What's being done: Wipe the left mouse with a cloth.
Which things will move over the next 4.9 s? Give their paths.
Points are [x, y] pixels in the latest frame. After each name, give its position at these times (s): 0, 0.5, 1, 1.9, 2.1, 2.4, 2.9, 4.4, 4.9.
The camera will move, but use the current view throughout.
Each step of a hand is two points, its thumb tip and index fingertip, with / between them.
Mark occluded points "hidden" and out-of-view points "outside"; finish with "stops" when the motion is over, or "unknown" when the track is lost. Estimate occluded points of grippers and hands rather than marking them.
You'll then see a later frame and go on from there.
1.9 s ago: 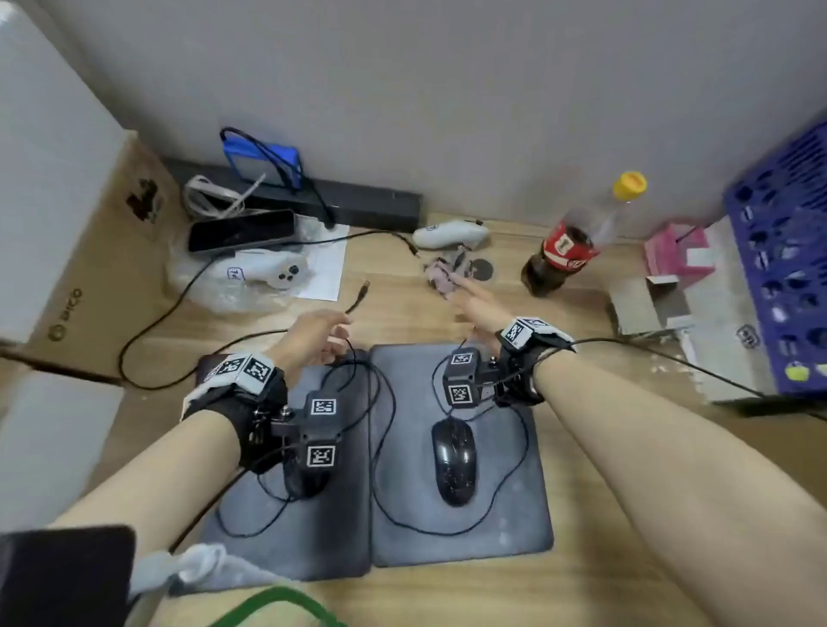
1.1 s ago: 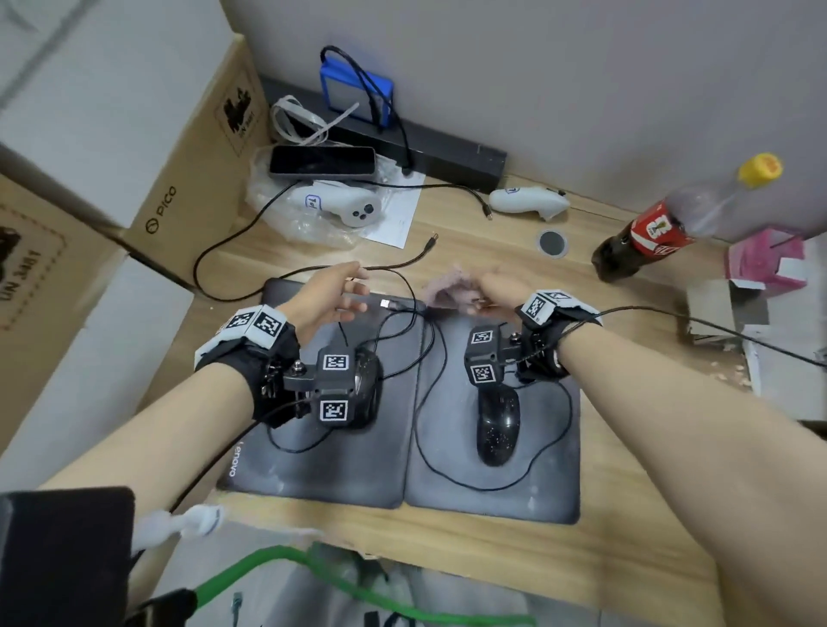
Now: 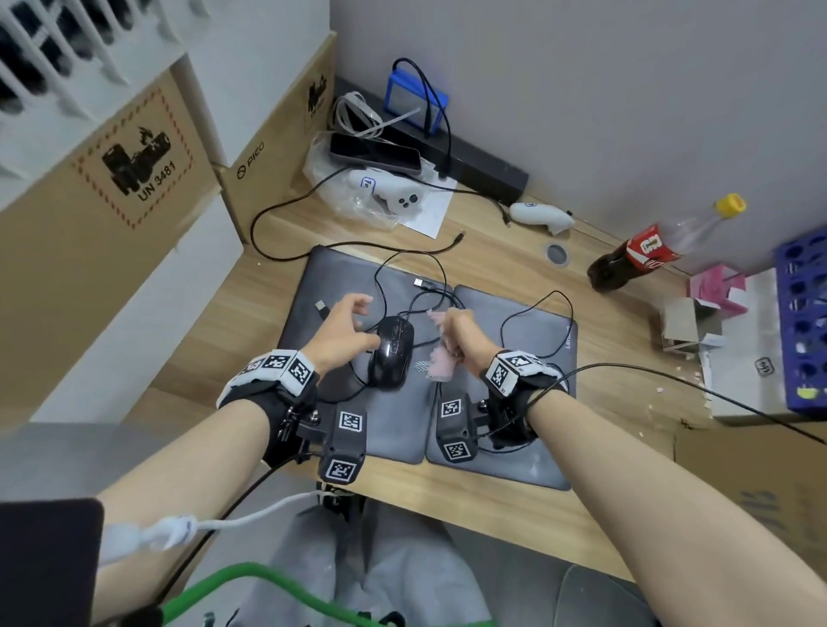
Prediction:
black wired mouse: [392, 352] [399, 353] [404, 354] [451, 321] [471, 329] [467, 317] [476, 331] [487, 348] [478, 331]
pink patterned cloth: [442, 354] [434, 368] [452, 380] [463, 291] [494, 278] [480, 301] [491, 287] [492, 314] [470, 291]
left hand: [378, 341]/[370, 302] [390, 396]/[407, 311] [392, 393]/[417, 309] [457, 357]/[459, 243] [472, 371]/[488, 255] [471, 359]/[477, 240] [483, 378]/[481, 246] [492, 388]/[503, 241] [491, 368]/[479, 246]
right hand: [436, 320]/[435, 324] [435, 350]/[442, 339] [448, 357]/[450, 351] [449, 304]/[448, 295] [473, 287]/[471, 289] [467, 308]/[460, 309] [474, 301]/[486, 272] [491, 318]/[477, 312] [486, 301]/[460, 303]

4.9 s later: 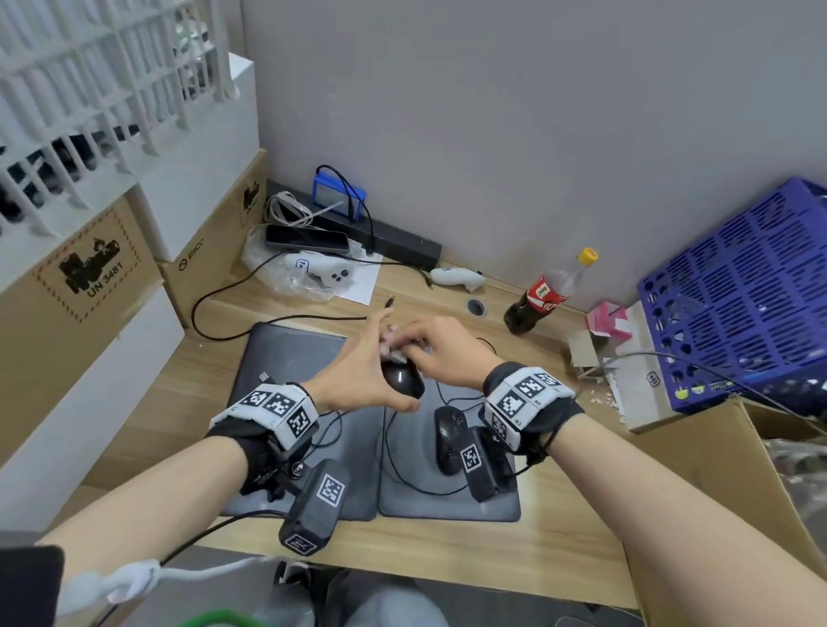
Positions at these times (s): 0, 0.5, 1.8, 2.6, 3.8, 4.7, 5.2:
black wired mouse: [402, 375] [412, 374] [398, 357] [375, 338] [350, 345] [375, 344] [385, 346]
pink patterned cloth: [392, 343] [396, 326] [395, 330] [382, 319] [368, 338] [413, 316] [395, 321]
left hand: [418, 405]/[396, 306] [428, 405]/[411, 313] [417, 388]/[383, 293] [397, 359]/[344, 287] [380, 351]/[360, 321] [394, 366]/[385, 320] [401, 359]/[394, 320]
right hand: [406, 349]/[385, 354] [400, 354]/[388, 362] [408, 336]/[395, 332] [390, 326]/[379, 323] [377, 323]/[351, 320] [417, 317]/[411, 316] [401, 325]/[381, 337]

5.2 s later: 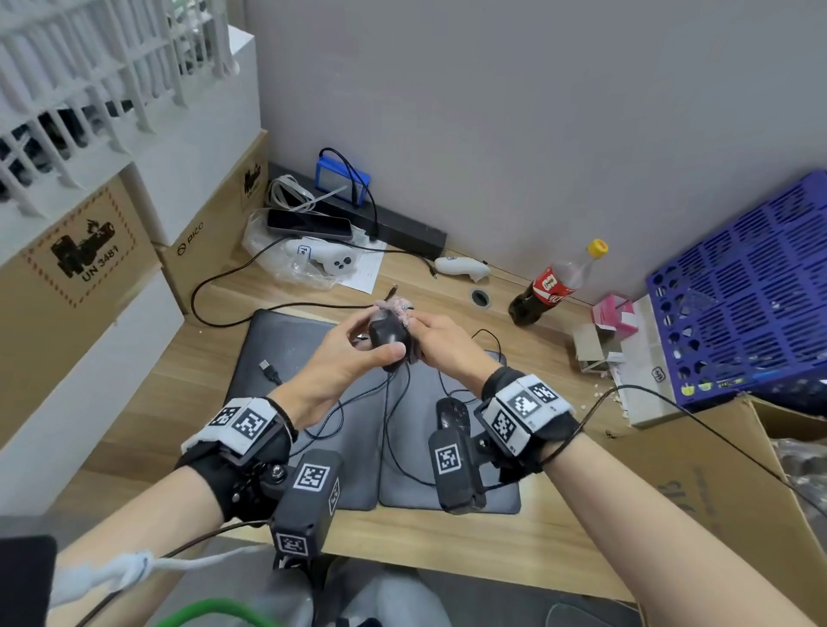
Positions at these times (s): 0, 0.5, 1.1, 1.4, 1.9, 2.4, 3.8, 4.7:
black wired mouse: [389, 337] [370, 327] [361, 319] [351, 310] [373, 322] [326, 306] [352, 324] [444, 314]
pink patterned cloth: [399, 312] [382, 298] [379, 304] [370, 300] [374, 286] [347, 292] [363, 302] [441, 289]
left hand: [405, 352]/[398, 311] [385, 327]/[390, 320] [376, 307]/[384, 318] [368, 299]/[380, 317] [373, 315]/[390, 310] [337, 290]/[366, 302] [361, 315]/[372, 308] [468, 305]/[447, 301]
right hand: [406, 316]/[385, 328] [393, 303]/[395, 339] [387, 298]/[367, 313] [382, 302]/[371, 322] [381, 289]/[366, 311] [357, 301]/[348, 309] [369, 302]/[351, 296] [452, 292]/[429, 283]

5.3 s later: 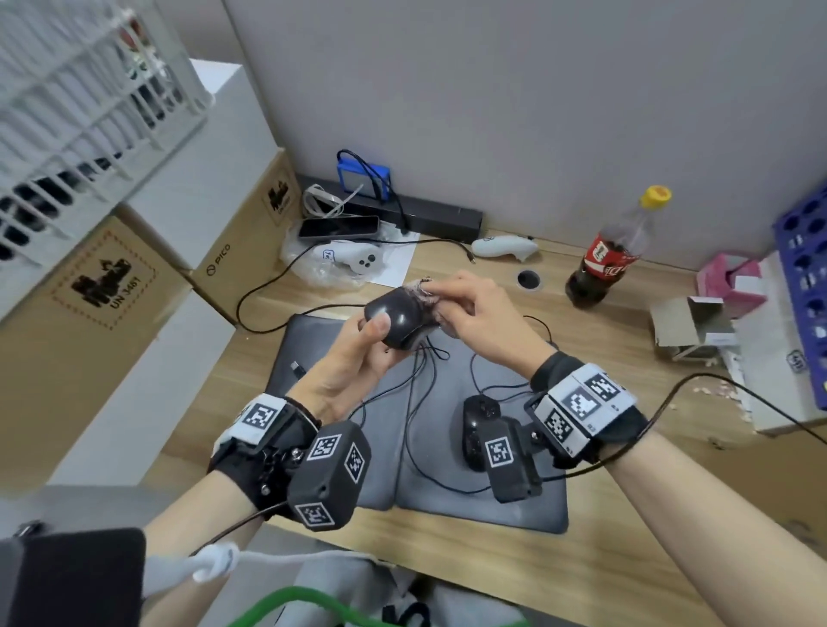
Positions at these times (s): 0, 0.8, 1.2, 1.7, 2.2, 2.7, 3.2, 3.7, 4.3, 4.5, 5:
black wired mouse: [399, 317] [391, 291] [374, 303] [357, 285] [342, 269] [321, 258] [301, 249] [362, 273] [392, 284] [404, 288] [416, 295]
pink patterned cloth: [430, 301] [405, 269] [357, 284] [362, 257] [367, 258] [297, 222] [327, 231] [390, 248] [393, 266] [433, 305] [386, 244]
left hand: [407, 310]/[425, 297] [390, 279]/[411, 278] [378, 285]/[392, 283] [348, 272]/[378, 272] [312, 250]/[371, 274] [296, 233]/[335, 235] [277, 226]/[336, 245] [345, 250]/[393, 261] [382, 263]/[429, 267] [376, 263]/[445, 280] [383, 270]/[443, 292]
right hand: [437, 301]/[409, 286] [418, 276]/[388, 264] [378, 278]/[348, 278] [387, 271]/[354, 261] [374, 277]/[353, 251] [310, 269]/[288, 231] [329, 276]/[317, 234] [383, 303]/[377, 253] [410, 309]/[388, 265] [445, 318]/[428, 275] [415, 283]/[414, 275]

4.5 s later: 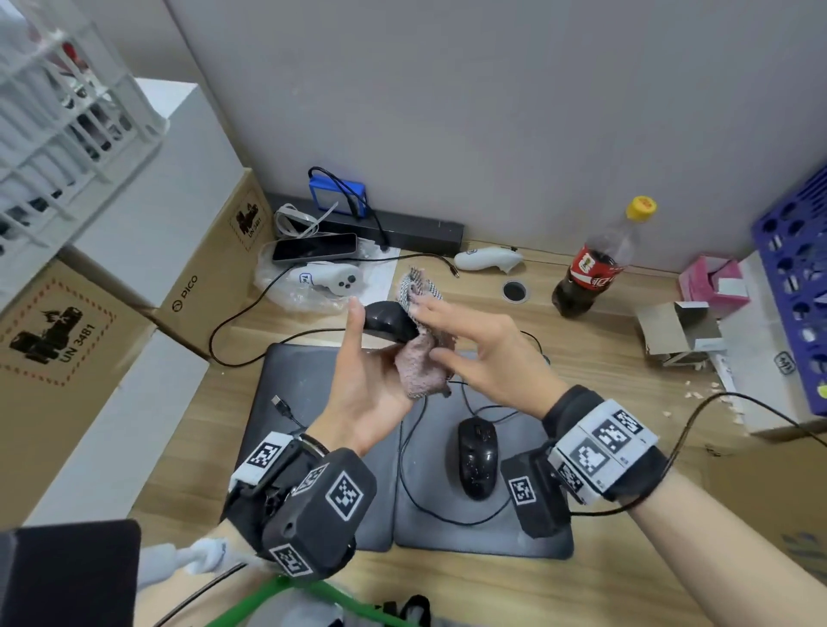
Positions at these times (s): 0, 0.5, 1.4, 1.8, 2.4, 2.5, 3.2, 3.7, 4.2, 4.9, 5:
black wired mouse: [389, 322] [403, 328] [398, 323] [417, 356] [403, 328] [405, 326] [442, 347] [429, 342] [399, 327] [338, 338] [329, 335]
pink patterned cloth: [421, 339] [366, 281] [443, 322] [371, 306] [418, 297] [436, 315] [423, 295] [414, 293] [432, 314] [346, 298] [317, 288]
left hand: [357, 297]/[432, 310] [365, 304]/[431, 323] [358, 291]/[440, 330] [392, 309]/[449, 340] [376, 290]/[447, 325] [372, 291]/[445, 328] [424, 296]/[475, 331] [405, 290]/[461, 321] [368, 295]/[431, 328] [321, 304]/[381, 319] [311, 298]/[372, 314]
right hand: [435, 351]/[414, 307] [401, 320]/[400, 312] [457, 352]/[439, 314] [401, 328]/[382, 296] [436, 334]/[425, 294] [445, 345]/[439, 308] [437, 326]/[429, 292] [428, 326]/[422, 287] [427, 342]/[429, 307] [343, 337]/[342, 301] [328, 327]/[323, 289]

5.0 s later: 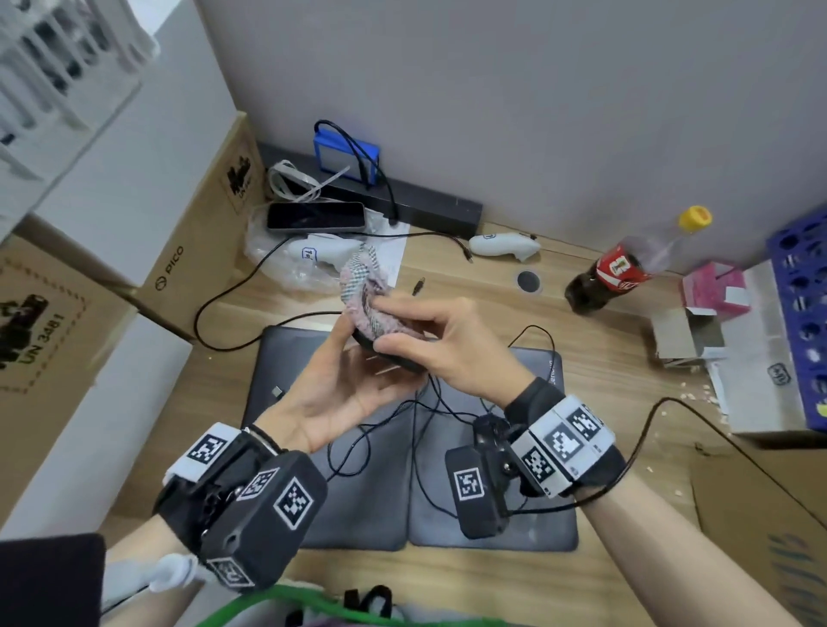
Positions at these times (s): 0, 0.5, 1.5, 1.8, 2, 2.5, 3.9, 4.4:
black wired mouse: [382, 350] [362, 341] [488, 377] [504, 384] [495, 360] [479, 334] [401, 332] [465, 367]
pink patterned cloth: [367, 292] [314, 274] [498, 333] [492, 316] [507, 312] [496, 294] [458, 340] [517, 374]
left hand: [374, 312]/[422, 322] [334, 285]/[391, 305] [498, 373]/[489, 350] [543, 411]/[504, 351] [537, 390]/[495, 326] [507, 388]/[471, 293] [443, 370]/[383, 265] [523, 425]/[444, 292]
right hand: [380, 340]/[373, 293] [327, 317]/[316, 274] [515, 363]/[488, 363] [521, 343]/[484, 331] [516, 346]/[492, 363] [497, 300]/[449, 310] [467, 346]/[420, 370] [529, 365]/[478, 360]

